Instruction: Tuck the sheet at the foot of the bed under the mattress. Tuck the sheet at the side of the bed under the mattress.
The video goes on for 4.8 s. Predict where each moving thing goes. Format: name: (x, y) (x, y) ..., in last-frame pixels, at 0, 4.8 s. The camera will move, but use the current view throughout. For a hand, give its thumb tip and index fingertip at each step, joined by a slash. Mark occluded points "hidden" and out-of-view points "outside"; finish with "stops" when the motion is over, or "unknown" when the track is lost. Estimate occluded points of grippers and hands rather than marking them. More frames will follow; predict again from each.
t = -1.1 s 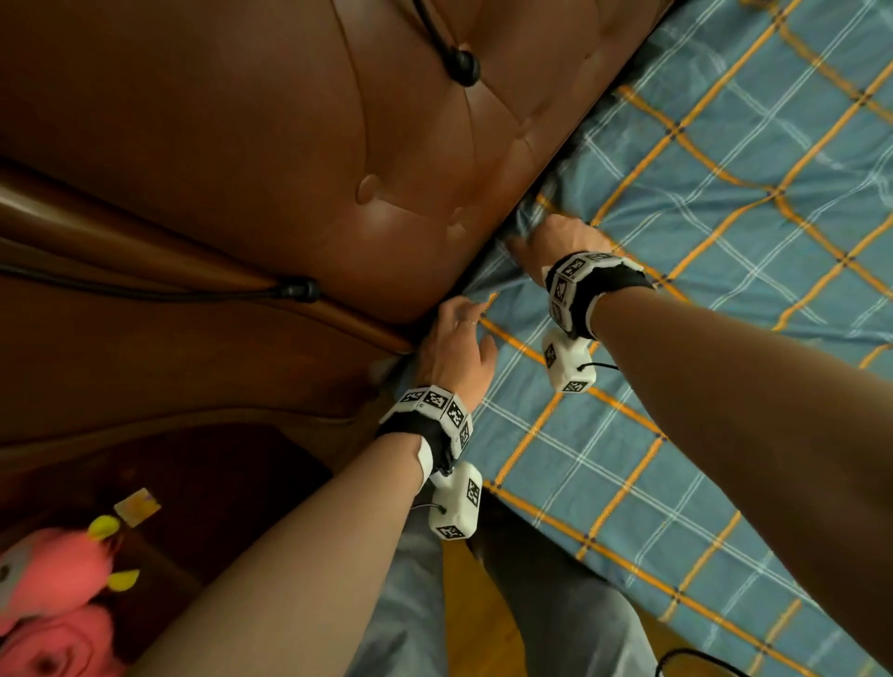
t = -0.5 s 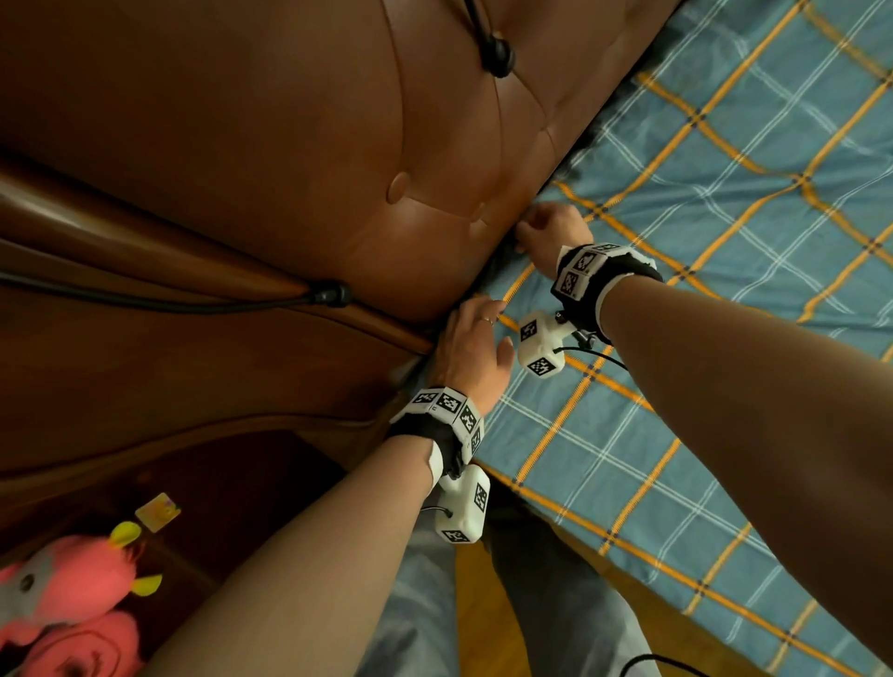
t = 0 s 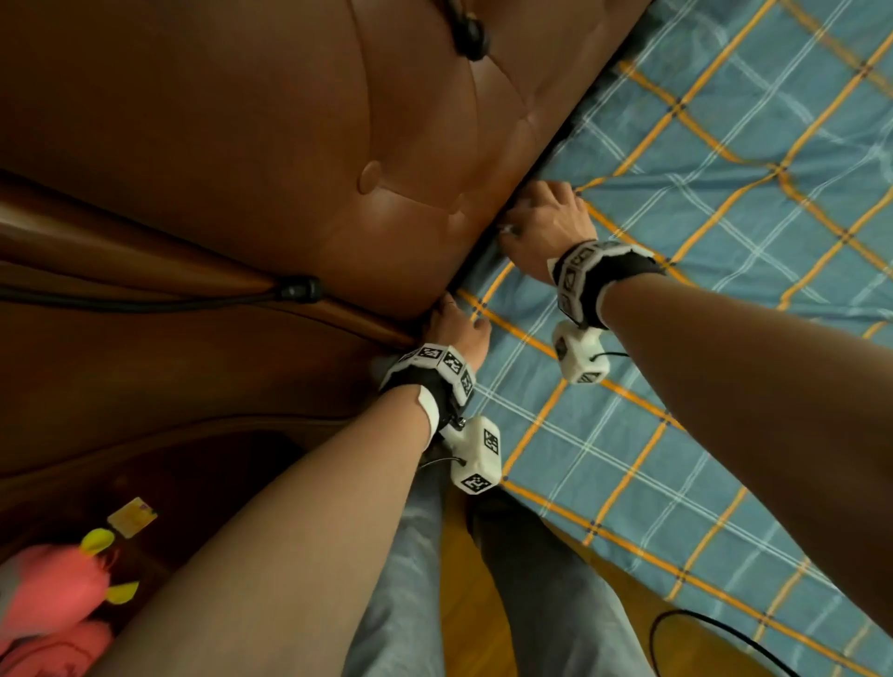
blue plaid bed sheet: (726, 230) outside
left hand: (481, 319)/(439, 290) outside
right hand: (499, 239)/(499, 222) outside

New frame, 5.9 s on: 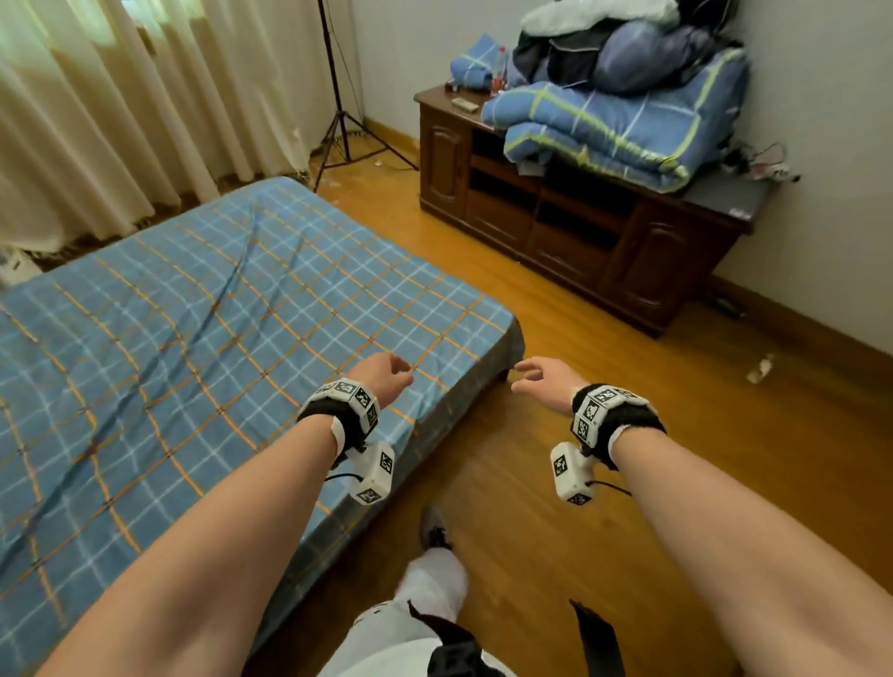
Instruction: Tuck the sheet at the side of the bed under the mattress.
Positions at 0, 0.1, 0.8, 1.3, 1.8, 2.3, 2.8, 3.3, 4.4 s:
blue plaid bed sheet: (209, 349) (209, 349) (209, 349) (209, 349) (209, 349) (460, 292) (463, 306) (473, 327) (476, 330)
left hand: (411, 377)/(407, 373) (441, 343)/(436, 343) (485, 210)/(478, 216) (517, 255)/(510, 260) (502, 312)/(509, 335) (514, 323)/(518, 320) (520, 335)/(518, 339) (504, 347)/(506, 347) (500, 350)/(502, 341)
right hand: (512, 387)/(516, 371) (534, 352)/(537, 344) (526, 206)/(523, 208) (527, 226)/(518, 229) (493, 302)/(496, 305) (502, 302)/(508, 297) (511, 314)/(512, 313) (502, 320)/(500, 325) (499, 319)/(502, 324)

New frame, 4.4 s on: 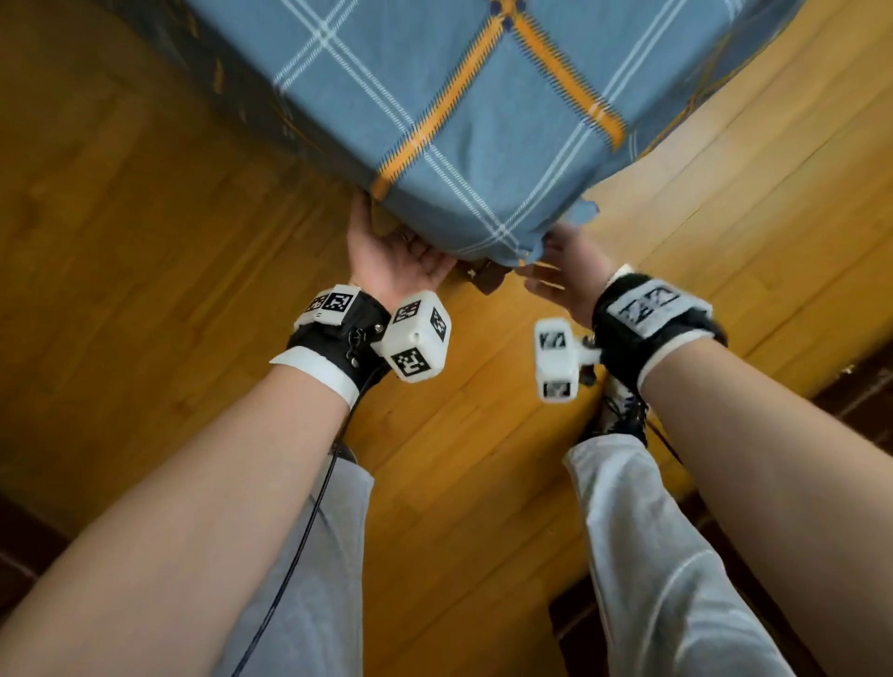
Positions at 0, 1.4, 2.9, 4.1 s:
blue plaid bed sheet: (467, 91) (463, 88) outside outside
right hand: (545, 215)/(525, 231) (570, 231)/(524, 241) outside unknown

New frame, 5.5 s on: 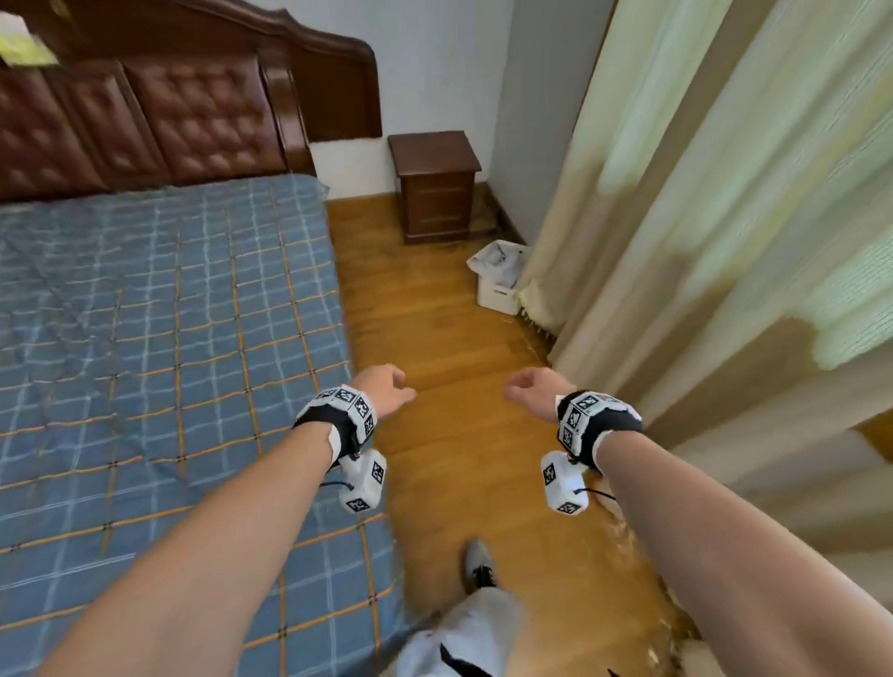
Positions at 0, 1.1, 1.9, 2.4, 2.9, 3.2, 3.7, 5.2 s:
blue plaid bed sheet: (160, 370) (160, 370) (160, 370) (252, 223) (253, 217) (254, 210) (257, 214) (241, 220)
left hand: (415, 392)/(403, 378) (348, 135)/(335, 144) (293, 157)/(279, 171) (308, 198)/(305, 205) (320, 182)/(317, 190) (317, 184)/(299, 185) (317, 189)/(311, 195) (306, 204)/(290, 219)
right hand: (500, 391)/(506, 386) (386, 115)/(388, 123) (300, 147)/(309, 152) (309, 182)/(316, 183) (321, 180)/(330, 191) (309, 172)/(317, 177) (308, 177)/(313, 176) (293, 188)/(302, 185)

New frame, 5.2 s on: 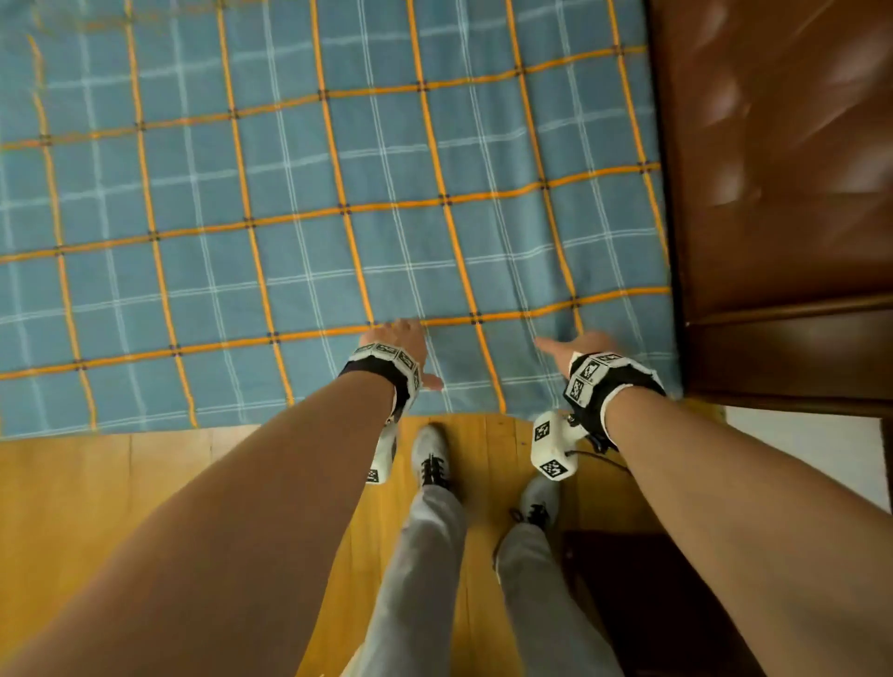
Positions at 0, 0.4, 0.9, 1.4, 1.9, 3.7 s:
blue plaid bed sheet: (335, 202) (353, 225) (367, 251) (396, 261) (410, 252) (446, 234)
left hand: (445, 377)/(407, 328) (426, 383)/(416, 384) (444, 404)/(436, 397) (457, 436)/(443, 432) (453, 438)/(447, 439) (607, 385)/(614, 321)
right hand: (539, 338)/(566, 365) (554, 354)/(563, 373) (588, 342)/(599, 394) (626, 391)/(614, 406) (648, 404)/(637, 417) (644, 390)/(634, 395)

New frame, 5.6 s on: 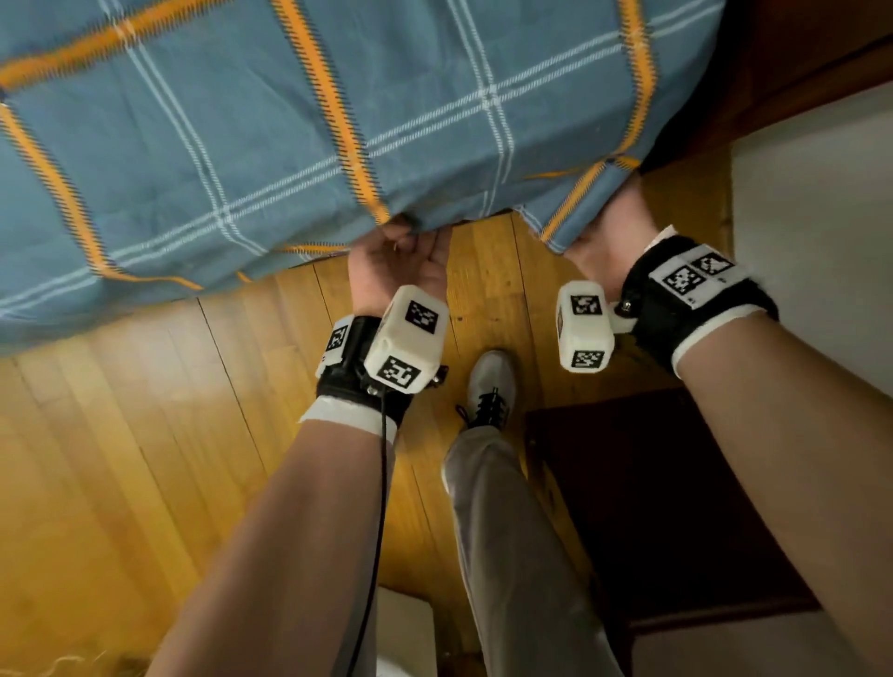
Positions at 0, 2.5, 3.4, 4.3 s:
left hand: (419, 236)/(402, 224) (407, 231)/(404, 227) (404, 218)/(406, 203) (387, 224)/(405, 201)
right hand: (597, 168)/(563, 169) (556, 182)/(546, 183) (605, 127)/(556, 102) (545, 185)/(533, 184)

